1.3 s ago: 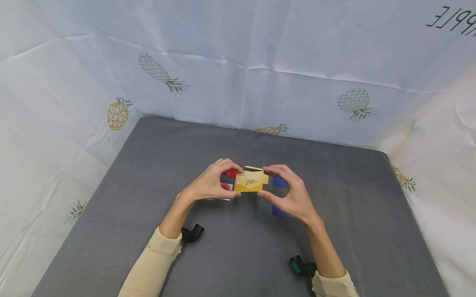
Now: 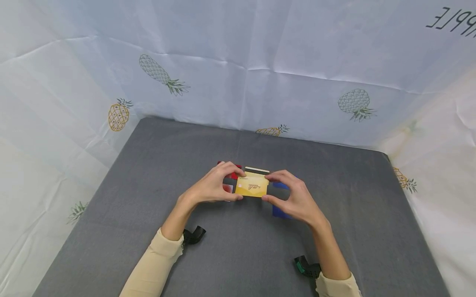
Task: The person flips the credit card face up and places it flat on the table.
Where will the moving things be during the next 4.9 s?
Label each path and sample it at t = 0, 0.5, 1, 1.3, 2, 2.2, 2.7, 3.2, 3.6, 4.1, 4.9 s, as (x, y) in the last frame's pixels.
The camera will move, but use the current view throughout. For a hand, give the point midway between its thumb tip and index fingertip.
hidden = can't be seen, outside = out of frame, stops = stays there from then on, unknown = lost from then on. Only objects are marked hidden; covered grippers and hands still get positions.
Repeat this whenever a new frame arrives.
gold VIP card: (252, 186) (253, 189) (253, 194) (251, 195) (252, 197) (252, 198) (253, 200) (253, 201) (261, 201) stops
left hand: (242, 189) (243, 191) (243, 195) (241, 196) (240, 197) (240, 198) (240, 198) (240, 199) (242, 200) (254, 201) (276, 207)
right hand: (264, 191) (265, 194) (264, 199) (263, 201) (263, 202) (263, 202) (264, 203) (266, 202) (270, 201) (282, 202) (295, 211)

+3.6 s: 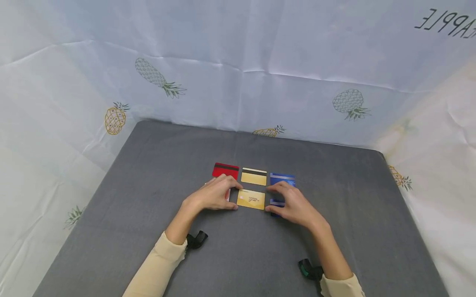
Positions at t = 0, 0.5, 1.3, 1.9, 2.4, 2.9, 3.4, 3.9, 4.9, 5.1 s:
blue VIP card: (278, 204) (278, 204) (278, 204) (289, 210) (289, 209) (292, 208) (290, 203) (291, 197) (298, 196) (298, 195)
left hand: (239, 200) (251, 201) (273, 207) (276, 210) (276, 211) (277, 211) (279, 206) (282, 203) (283, 199) (284, 199)
right hand: (268, 201) (279, 202) (292, 210) (294, 212) (295, 212) (295, 212) (293, 210) (295, 208) stops

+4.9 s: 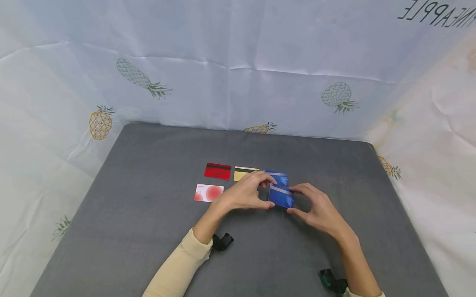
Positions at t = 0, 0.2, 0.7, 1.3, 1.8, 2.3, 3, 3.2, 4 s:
right hand: (290, 203) (290, 202) (287, 200) (287, 200) (286, 199) (290, 198) (292, 192) (291, 191) (285, 188)

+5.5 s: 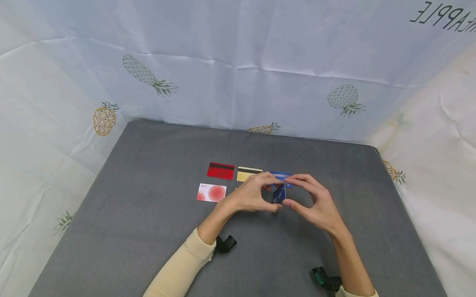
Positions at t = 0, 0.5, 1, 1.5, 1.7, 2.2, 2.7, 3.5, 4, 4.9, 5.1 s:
blue VIP card: (280, 193) (282, 193) (284, 193) (284, 194) (286, 194) (290, 194) (289, 194) (288, 196) (286, 196) (283, 201) (283, 201)
left hand: (283, 197) (284, 198) (282, 197) (282, 197) (280, 197) (276, 197) (274, 196) (274, 196) (272, 196) (257, 193) (253, 191)
right hand: (287, 194) (289, 194) (297, 193) (296, 195) (297, 195) (301, 196) (301, 196) (299, 198) (296, 200) (292, 204) (292, 204)

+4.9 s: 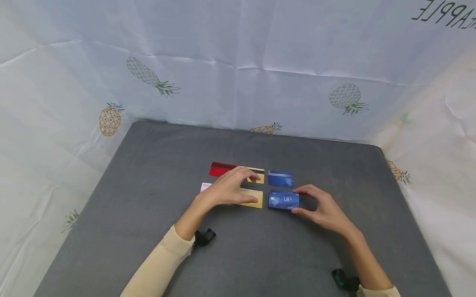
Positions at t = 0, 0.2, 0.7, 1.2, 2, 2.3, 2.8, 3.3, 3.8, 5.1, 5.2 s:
blue VIP card: (283, 200) (283, 201) (281, 201) (279, 203) (273, 202) stops
left hand: (258, 192) (254, 191) (235, 183) (218, 176) (210, 167) (211, 166) (213, 168) (213, 169) (213, 169) (207, 165) (207, 165)
right hand: (294, 204) (293, 204) (291, 205) (289, 207) (262, 181) (249, 173) (234, 172) (230, 173) (231, 171) (224, 167) (224, 167)

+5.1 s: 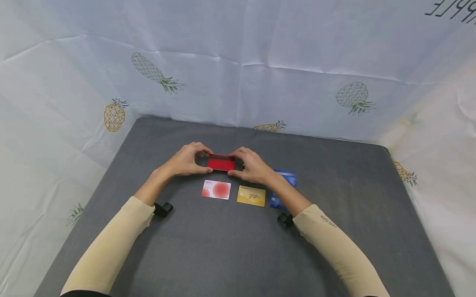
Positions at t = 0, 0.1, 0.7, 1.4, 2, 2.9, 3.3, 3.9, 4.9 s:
red card with black stripe: (221, 163) (221, 163) (220, 160) (219, 160) (219, 158) (217, 157) stops
right hand: (227, 165) (227, 165) (226, 163) (224, 162) (223, 162) (223, 161) (225, 157) (224, 150) (217, 153)

